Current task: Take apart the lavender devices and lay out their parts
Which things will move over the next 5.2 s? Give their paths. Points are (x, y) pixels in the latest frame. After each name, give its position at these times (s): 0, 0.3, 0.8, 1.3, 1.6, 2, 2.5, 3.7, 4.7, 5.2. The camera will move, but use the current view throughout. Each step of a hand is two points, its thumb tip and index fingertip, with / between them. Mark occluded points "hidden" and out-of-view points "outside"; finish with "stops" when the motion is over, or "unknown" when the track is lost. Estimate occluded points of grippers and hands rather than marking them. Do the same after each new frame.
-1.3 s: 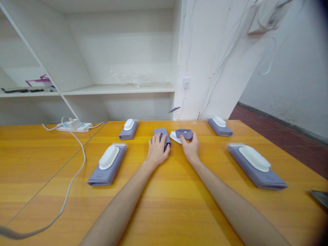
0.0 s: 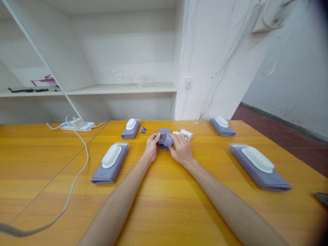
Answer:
lavender oval end cap: (166, 140) (166, 143) (166, 144) (179, 138) (188, 134) (190, 132) (197, 136) (199, 139) stops
flat lavender slotted plate: (143, 131) (144, 131) (145, 131) (140, 126) (142, 126) (146, 124) (146, 123) (184, 135) (187, 136) (190, 134)
thin wire spring: (152, 133) (152, 134) (154, 135) (150, 132) (151, 132) (152, 134) (153, 133) (171, 136) (174, 138) (175, 138)
left hand: (161, 134)/(163, 134) (161, 134)/(161, 135) (162, 135)/(163, 136) (155, 132)/(155, 134) (156, 133)/(155, 134) (156, 132)/(156, 134) (155, 132)/(155, 134) (165, 141)/(168, 131) (168, 142)/(169, 138) (167, 141)/(167, 142)
right hand: (169, 144)/(169, 136) (170, 146)/(168, 138) (170, 148)/(168, 140) (176, 141)/(181, 131) (183, 136)/(191, 128) (187, 134)/(194, 131) (196, 140)/(198, 137) (183, 141)/(184, 130) (189, 134)/(187, 131) (190, 135)/(189, 129)

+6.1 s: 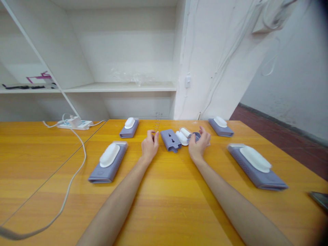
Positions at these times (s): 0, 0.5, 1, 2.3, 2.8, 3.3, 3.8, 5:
hollow lavender device housing: (171, 139) (171, 139) (171, 139) (170, 130) (173, 127) stops
thin wire spring: (157, 127) (158, 150) (142, 145) stops
white oval mounting piece: (182, 138) (182, 138) (182, 138) (182, 138) hidden hidden hidden (172, 125)
left hand: (158, 134)/(156, 133) (156, 134)/(155, 133) (170, 143)/(166, 131) (165, 142)/(165, 142) stops
right hand: (195, 135)/(200, 127) (195, 135)/(199, 127) (176, 142)/(174, 131) (170, 141)/(169, 135) (172, 135)/(172, 131) (173, 134)/(173, 130) (180, 132)/(182, 130) (176, 129)/(174, 126)

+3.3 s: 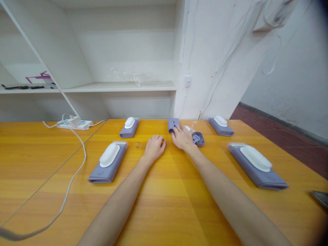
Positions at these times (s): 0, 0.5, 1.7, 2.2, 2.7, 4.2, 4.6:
white oval mounting piece: hidden hidden (172, 125) (171, 122) (172, 122) (173, 117) (173, 117)
white roller with clear cap: (189, 129) hidden hidden hidden hidden (185, 128) (177, 120)
right hand: (173, 133)/(173, 130) (180, 131)/(182, 130) (176, 129)/(174, 126) (176, 126)/(172, 122) (175, 128)/(174, 126) (185, 128)/(185, 124) (180, 123)/(178, 117)

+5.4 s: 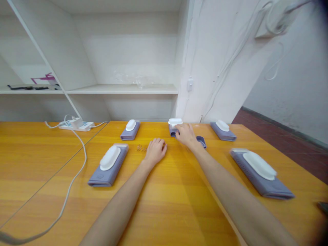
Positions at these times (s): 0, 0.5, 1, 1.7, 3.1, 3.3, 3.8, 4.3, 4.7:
lavender oval end cap: (202, 141) (202, 141) (202, 141) (202, 141) (202, 141) (202, 141) (191, 142) (181, 143) (173, 146)
thin wire spring: (142, 148) (142, 148) (147, 146) (167, 146) (185, 136) (185, 133) stops
left hand: (166, 145)/(165, 146) (166, 145)/(165, 144) (162, 147)/(167, 139) (163, 144)/(164, 139) (166, 148)/(165, 147) (166, 148)/(165, 147) (165, 147)/(165, 147) (173, 153)/(170, 142) (174, 153)/(171, 147)
right hand: (178, 132)/(175, 129) (171, 148)/(166, 140) (168, 160)/(165, 157) (171, 154)/(169, 156) (185, 144)/(186, 144) (185, 142)/(185, 141) (188, 140)/(193, 135) (179, 147)/(178, 138) (180, 145)/(176, 135)

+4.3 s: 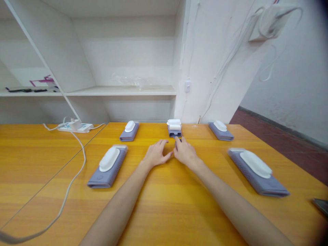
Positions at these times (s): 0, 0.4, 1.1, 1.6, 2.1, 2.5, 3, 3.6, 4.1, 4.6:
lavender oval end cap: (177, 143) (170, 146) (166, 140) (165, 139) (163, 137) (163, 135) (162, 132) (163, 131) stops
left hand: (171, 153)/(169, 143) (172, 153)/(169, 147) (167, 148)/(166, 146) (167, 146)/(166, 146) (165, 145)/(165, 146) (165, 146)/(165, 142) (165, 146)/(163, 138) (165, 143)/(162, 136) (165, 139)/(161, 133) (165, 136)/(161, 131)
right hand: (177, 147)/(176, 139) (178, 146)/(174, 135) (179, 150)/(178, 151) (175, 151)/(173, 145) (173, 151)/(173, 143) (173, 151)/(174, 150) (174, 151)/(174, 145) stops

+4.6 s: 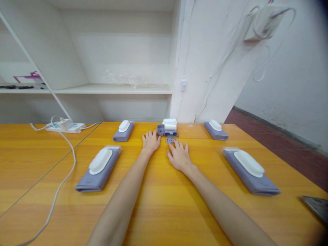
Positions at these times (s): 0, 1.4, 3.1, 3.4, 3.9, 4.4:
lavender device with white oval mount: (251, 169) (251, 169) (247, 170) (238, 168) (202, 164) (177, 162)
left hand: (160, 136)/(156, 131) (152, 141)/(150, 142) stops
right hand: (169, 151)/(169, 144) (169, 151)/(170, 152) (230, 151)/(239, 147) (221, 152)/(229, 150) (190, 155)/(191, 145) (166, 162)/(163, 150)

